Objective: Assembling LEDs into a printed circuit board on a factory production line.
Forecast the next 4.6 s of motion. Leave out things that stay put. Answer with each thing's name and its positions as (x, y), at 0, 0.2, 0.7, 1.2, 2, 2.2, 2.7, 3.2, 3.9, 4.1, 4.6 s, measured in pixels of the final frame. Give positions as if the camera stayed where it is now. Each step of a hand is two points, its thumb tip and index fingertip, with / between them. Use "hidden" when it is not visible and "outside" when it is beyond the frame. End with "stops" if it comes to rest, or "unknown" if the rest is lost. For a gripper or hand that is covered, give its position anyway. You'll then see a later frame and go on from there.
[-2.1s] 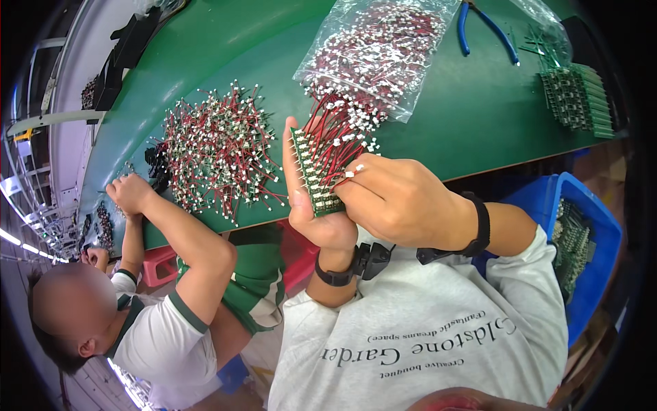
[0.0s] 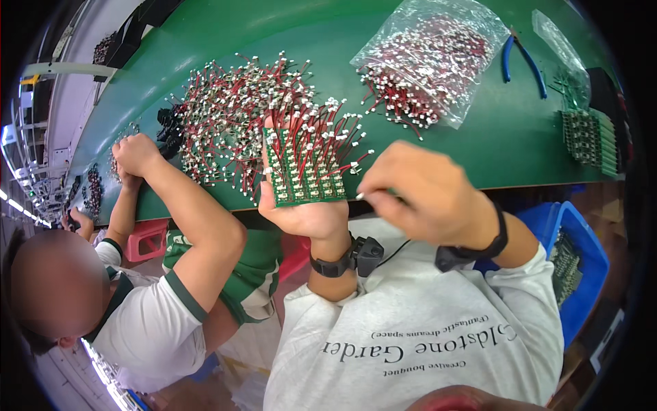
green circuit board panel: (304, 167) (319, 168) (338, 164) (355, 165) (290, 186) (293, 186) (299, 181) (306, 177) (323, 176) (328, 176) (344, 172)
red wire with white connectors: (364, 195) (360, 179) (377, 165) (387, 164) hidden hidden hidden hidden hidden hidden hidden
red wire with white connectors: hidden hidden hidden hidden hidden hidden (388, 102) (396, 118) (376, 184) (380, 184) (382, 187)
left hand: (260, 187)/(269, 126) (276, 188)/(283, 119) (297, 180)/(306, 112) (312, 177)/(326, 112) (248, 202)/(262, 148) (253, 203)/(263, 147) (257, 201)/(264, 138) (266, 190)/(272, 135) (277, 186)/(291, 124) (280, 186)/(292, 123) (304, 186)/(307, 119)
right hand: (381, 170)/(374, 168) (366, 190)/(367, 182) (384, 191)/(385, 180) (394, 198)/(392, 182) (416, 110)/(410, 96) (408, 103)/(404, 94) (398, 110)/(400, 105) (402, 125)/(403, 117) (382, 192)/(381, 181) (387, 191)/(384, 180) (391, 193)/(388, 182)

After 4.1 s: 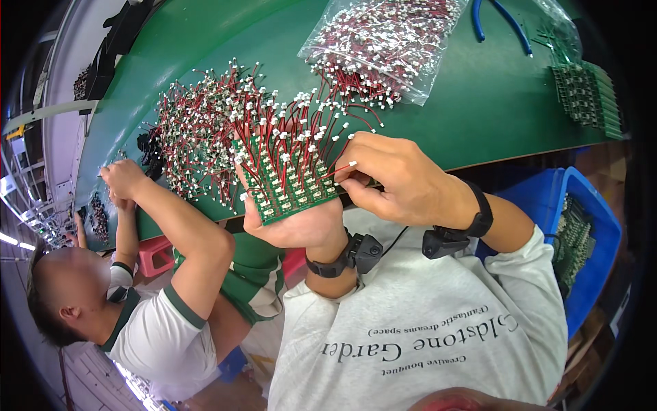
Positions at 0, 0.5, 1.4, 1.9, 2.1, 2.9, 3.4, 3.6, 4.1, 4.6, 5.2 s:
green circuit board panel: (286, 180) (300, 174) (251, 200) (255, 201) (260, 196) (288, 182) (316, 164) (318, 158) (313, 165) (257, 188) (272, 184)
red wire with white connectors: hidden hidden hidden (322, 107) (309, 109) (308, 192) (335, 188) (324, 177) (313, 187) (284, 192) hidden
red wire with white connectors: hidden hidden hidden hidden hidden hidden hidden hidden hidden (356, 122) (321, 118)
left hand: (238, 200)/(244, 133) (257, 197)/(256, 126) (216, 225)/(213, 160) (225, 223)/(216, 165) (226, 222)/(219, 161) (266, 202)/(251, 129) (300, 182)/(278, 109) (317, 172)/(292, 109) (297, 194)/(280, 117) (215, 209)/(219, 149) (228, 201)/(235, 140)
right hand: (350, 185)/(343, 175) (356, 187)/(348, 177) (371, 114)/(365, 103) (339, 109)/(333, 103) (323, 115)/(319, 105) (322, 210)/(317, 200) (350, 204)/(350, 193) (346, 202)/(340, 188) (344, 201)/(323, 192) (385, 136)/(368, 135) (337, 122)/(327, 120)

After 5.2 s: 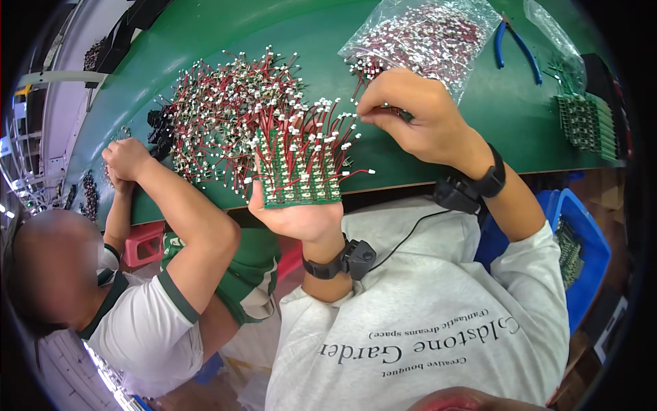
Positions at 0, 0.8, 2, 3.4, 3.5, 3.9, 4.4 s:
green circuit board panel: (299, 172) (345, 154) (291, 173) (305, 158) (306, 156) (314, 155) (332, 156)
red wire with white connectors: (360, 113) (395, 178) hidden hidden hidden hidden hidden
red wire with white connectors: hidden hidden (421, 98) (348, 200) (342, 186) (353, 162) (363, 176)
left hand: (250, 183)/(266, 123) (328, 168)/(312, 102) (247, 187)/(253, 126) (264, 167)/(269, 115) (270, 166)/(271, 114) (283, 167)/(276, 115) (308, 166)/(301, 108)
right hand: (374, 120)/(369, 115) (382, 176)/(373, 155) (428, 112)/(425, 92) (363, 200)/(358, 191) (356, 192)/(354, 182) (358, 180)/(354, 166) (368, 183)/(362, 171)

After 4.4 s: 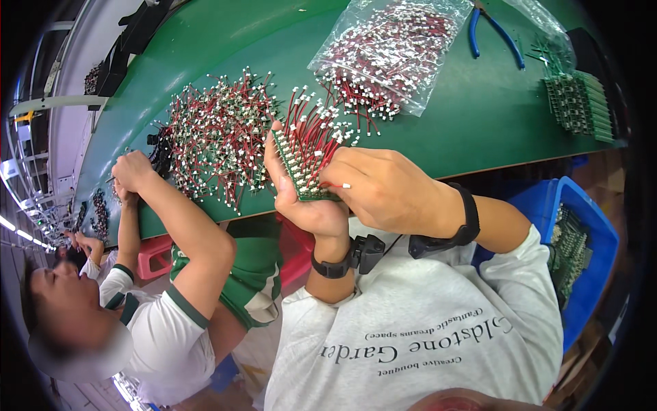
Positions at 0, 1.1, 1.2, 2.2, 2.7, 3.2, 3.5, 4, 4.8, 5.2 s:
green circuit board panel: (304, 167) (255, 202) (255, 201) (257, 173) (258, 188) (242, 199) (262, 171) (243, 134) (221, 135) (220, 139)
red wire with white connectors: hidden hidden hidden hidden hidden hidden hidden hidden (313, 148) (286, 131)
left hand: (278, 180)/(273, 124) (228, 234)/(220, 168) (230, 231)/(222, 165) (220, 203)/(217, 146) (225, 220)/(215, 166) (215, 237)/(215, 180) (219, 192)/(222, 133) (205, 159)/(203, 105) (190, 182)/(174, 120) (195, 189)/(164, 122)
right hand: (340, 190)/(330, 181) (325, 108)/(320, 106) (328, 107)/(325, 105) (321, 47)/(301, 31) (583, 158)/(586, 125) unknown

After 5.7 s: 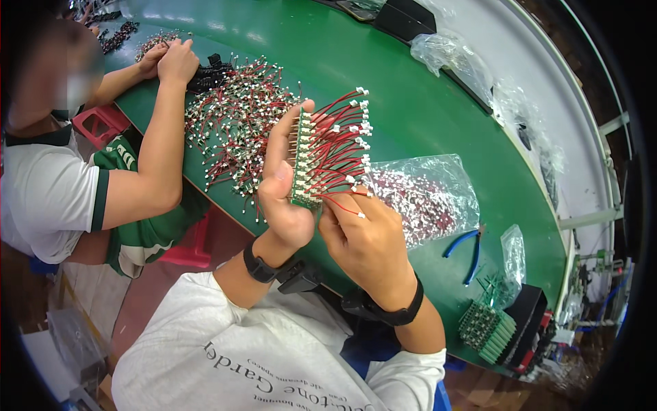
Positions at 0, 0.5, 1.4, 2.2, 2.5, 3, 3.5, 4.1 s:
green circuit board panel: (307, 160) (297, 165) (245, 166) (265, 159) (279, 164) (287, 168) (302, 171) (294, 174)
red wire with white connectors: (341, 207) (332, 207) (281, 194) hidden hidden hidden hidden hidden
red wire with white connectors: hidden hidden (331, 197) (337, 194) (323, 205) (327, 199) (333, 197) (314, 204)
left hand: (276, 164)/(304, 102) (272, 165)/(298, 109) (204, 163)/(232, 119) (222, 150)/(251, 108) (232, 151)/(266, 109) (240, 162)/(274, 111) (270, 155)/(305, 117) (258, 156)/(301, 121)
right hand: (329, 210)/(327, 201) (324, 210)/(324, 201) (333, 204)/(339, 202) (333, 200)/(331, 191) (321, 211)/(322, 203) (322, 213)/(323, 200) (326, 219)/(321, 208) (321, 216)/(316, 211)

